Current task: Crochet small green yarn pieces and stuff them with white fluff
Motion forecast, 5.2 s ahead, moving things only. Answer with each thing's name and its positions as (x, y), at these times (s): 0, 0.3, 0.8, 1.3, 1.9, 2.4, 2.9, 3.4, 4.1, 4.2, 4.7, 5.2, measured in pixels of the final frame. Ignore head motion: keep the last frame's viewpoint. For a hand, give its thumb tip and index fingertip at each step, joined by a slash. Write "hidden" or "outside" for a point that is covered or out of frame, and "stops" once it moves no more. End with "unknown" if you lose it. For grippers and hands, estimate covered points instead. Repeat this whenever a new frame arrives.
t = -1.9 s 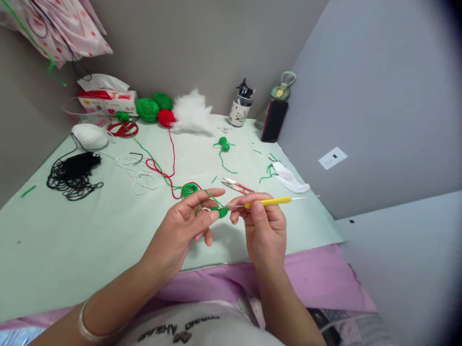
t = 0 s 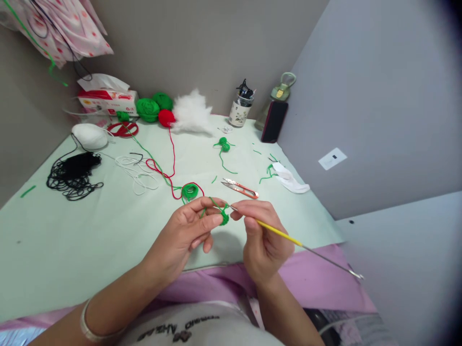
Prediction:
yellow-handled crochet hook: (280, 234) (280, 227) (275, 218) (271, 205) (266, 242) (268, 216) (272, 208) (267, 209) (265, 200) (266, 200) (252, 249) (266, 208)
small green crochet piece: (224, 217) (225, 219) (224, 218) (222, 214) (213, 213) (222, 216) (218, 210) (218, 217) (222, 213) (221, 214) (220, 220) (220, 213)
left hand: (229, 214)/(227, 208) (230, 220)/(229, 214) (228, 222)/(225, 189) (224, 213)/(221, 187) (220, 218)/(215, 191) (229, 216)/(225, 191) (222, 208)/(221, 189) (222, 211)/(228, 195) (222, 210)/(224, 193) (223, 210)/(224, 194) (224, 212)/(223, 194) (224, 212)/(224, 190)
right hand: (246, 216)/(235, 211) (249, 210)/(237, 207) (244, 210)/(233, 210) (249, 203)/(237, 206) (236, 226)/(226, 214) (240, 209)/(230, 210) (246, 204)/(237, 205) (245, 203)/(236, 206) (251, 197)/(240, 205) (252, 197)/(240, 205) (230, 220)/(219, 215) (242, 204)/(230, 205)

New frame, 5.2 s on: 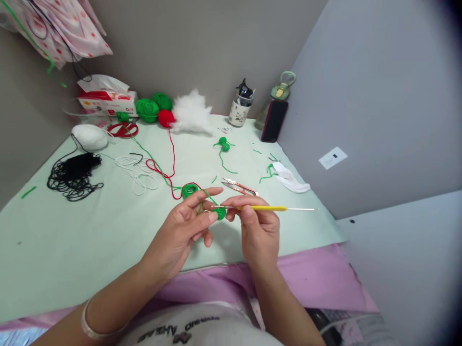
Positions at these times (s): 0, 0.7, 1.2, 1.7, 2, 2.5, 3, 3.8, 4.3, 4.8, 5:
yellow-handled crochet hook: (266, 208) (253, 250) (241, 250) (263, 213) (262, 201) (276, 208) (276, 211) (273, 214) (253, 260) (263, 215) (247, 250)
left hand: (224, 211)/(224, 190) (224, 208)/(226, 195) (226, 207)/(225, 191) (227, 210)/(225, 189) (222, 210)/(226, 194) (223, 208)/(224, 198) (223, 209)/(225, 196) (229, 220)/(218, 182) (228, 221)/(214, 180) (232, 216)/(226, 189) (230, 210)/(225, 189)
right hand: (242, 204)/(230, 204) (230, 222)/(220, 214) (225, 219)/(214, 212) (237, 208)/(229, 207) (252, 197)/(241, 204) (256, 203)/(245, 207) (253, 206)/(242, 209) (251, 209)/(239, 209) (223, 230)/(215, 222) (239, 210)/(229, 210) (227, 221)/(219, 212)

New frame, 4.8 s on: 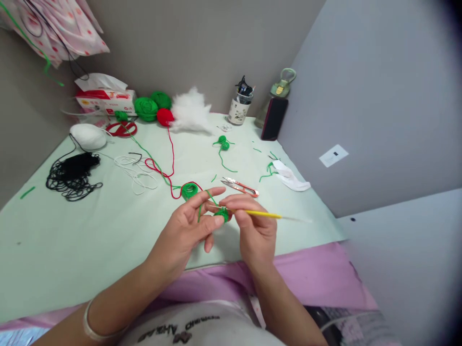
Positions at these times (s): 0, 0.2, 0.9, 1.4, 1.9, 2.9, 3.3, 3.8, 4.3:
yellow-handled crochet hook: (263, 214) (246, 249) (266, 201) (236, 262) (263, 229) (276, 216) (280, 219) (281, 211) (241, 256)
small green crochet piece: (223, 215) (219, 211) (221, 212) (221, 212) (221, 210) (216, 210) (217, 207) (218, 211) (221, 210)
left hand: (231, 215)/(225, 188) (229, 210)/(224, 187) (223, 209)/(225, 193) (228, 213)/(224, 190) (230, 209)/(225, 187) (222, 211)/(222, 192) (224, 205)/(226, 189) (224, 207)/(223, 191) (229, 207)/(230, 193)
right hand: (239, 209)/(228, 209) (226, 220)/(217, 211) (251, 198)/(239, 204) (224, 225)/(210, 217) (230, 215)/(221, 209) (247, 210)/(233, 206) (251, 210)/(238, 206) (258, 206)/(247, 208) (226, 222)/(216, 215)

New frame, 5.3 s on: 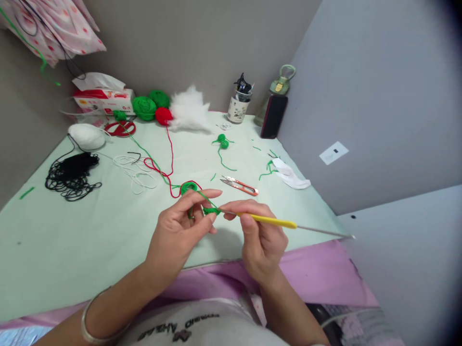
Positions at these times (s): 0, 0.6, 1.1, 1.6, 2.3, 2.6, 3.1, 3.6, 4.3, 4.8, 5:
yellow-handled crochet hook: (273, 221) (264, 215) (269, 205) (272, 204) (266, 216) (281, 219) (272, 195) (277, 226) (279, 208) (239, 250) (283, 209)
small green crochet piece: (212, 210) (220, 212) (216, 207) (216, 211) (223, 211) (215, 203) (221, 210) (215, 209) (219, 207) (215, 203) (214, 201)
left hand: (216, 212)/(219, 193) (229, 210)/(228, 188) (221, 204)/(221, 186) (222, 211)/(222, 192) (232, 209)/(228, 187) (222, 197)/(224, 191) (225, 204)/(224, 189) (218, 208)/(218, 190) (225, 204)/(225, 187) (227, 201)/(227, 186) (223, 200)/(222, 188)
right hand: (243, 214)/(229, 209) (239, 205)/(228, 204) (250, 202)/(237, 204) (251, 202)/(235, 205) (234, 209)/(223, 203) (247, 206)/(236, 200) (256, 193)/(241, 199) (243, 216)/(228, 210) (250, 201)/(237, 201) (225, 217)/(213, 208) (253, 201)/(240, 198)

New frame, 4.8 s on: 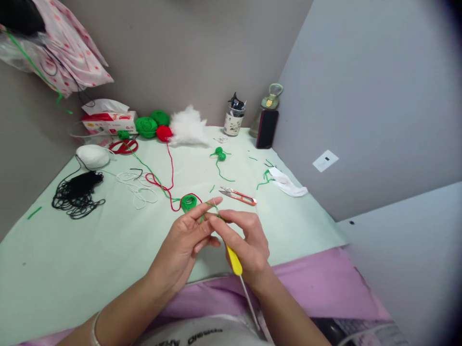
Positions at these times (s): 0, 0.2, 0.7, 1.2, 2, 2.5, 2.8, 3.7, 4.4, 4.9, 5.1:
yellow-handled crochet hook: (235, 260) (274, 219) (261, 207) (272, 221) (262, 224) (264, 220) (261, 216) (252, 249) (270, 229) (260, 208) (264, 212)
small green crochet piece: (212, 216) (211, 214) (220, 222) (214, 223) (220, 223) (216, 221) (221, 223) (217, 222) (213, 216) (218, 221) (215, 221)
right hand: (222, 229)/(210, 221) (246, 213)/(235, 211) (247, 205)/(234, 212) (247, 220)/(232, 219) (238, 217)/(226, 216) (241, 216)/(231, 214) (240, 213)/(230, 212) (230, 228)/(218, 221) (241, 219)/(231, 213) (247, 207)/(235, 211) (247, 212)/(232, 215)

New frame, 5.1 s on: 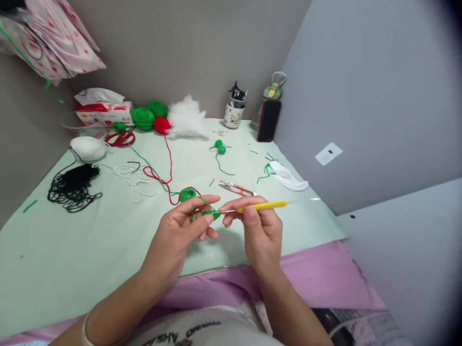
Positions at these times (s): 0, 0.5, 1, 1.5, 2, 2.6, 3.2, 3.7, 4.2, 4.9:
yellow-handled crochet hook: (264, 206) (262, 237) (265, 212) (263, 217) (255, 221) (261, 203) (269, 204) (278, 234) (274, 247) (271, 239)
left hand: (217, 212)/(219, 199) (219, 208)/(221, 196) (225, 216)/(222, 190) (225, 214)/(224, 197) (221, 207)/(214, 184) (222, 212)/(223, 194) (216, 211)/(218, 196) (215, 215)/(219, 205) (214, 215)/(219, 202) (214, 210)/(210, 193)
right hand: (247, 205)/(231, 208) (233, 221)/(222, 213) (242, 209)/(232, 210) (234, 212)/(223, 209) (230, 211)/(219, 207) (243, 200)/(233, 203) (250, 205)/(235, 207) (243, 224)/(230, 218) (240, 231)/(228, 223) (240, 225)/(229, 219)

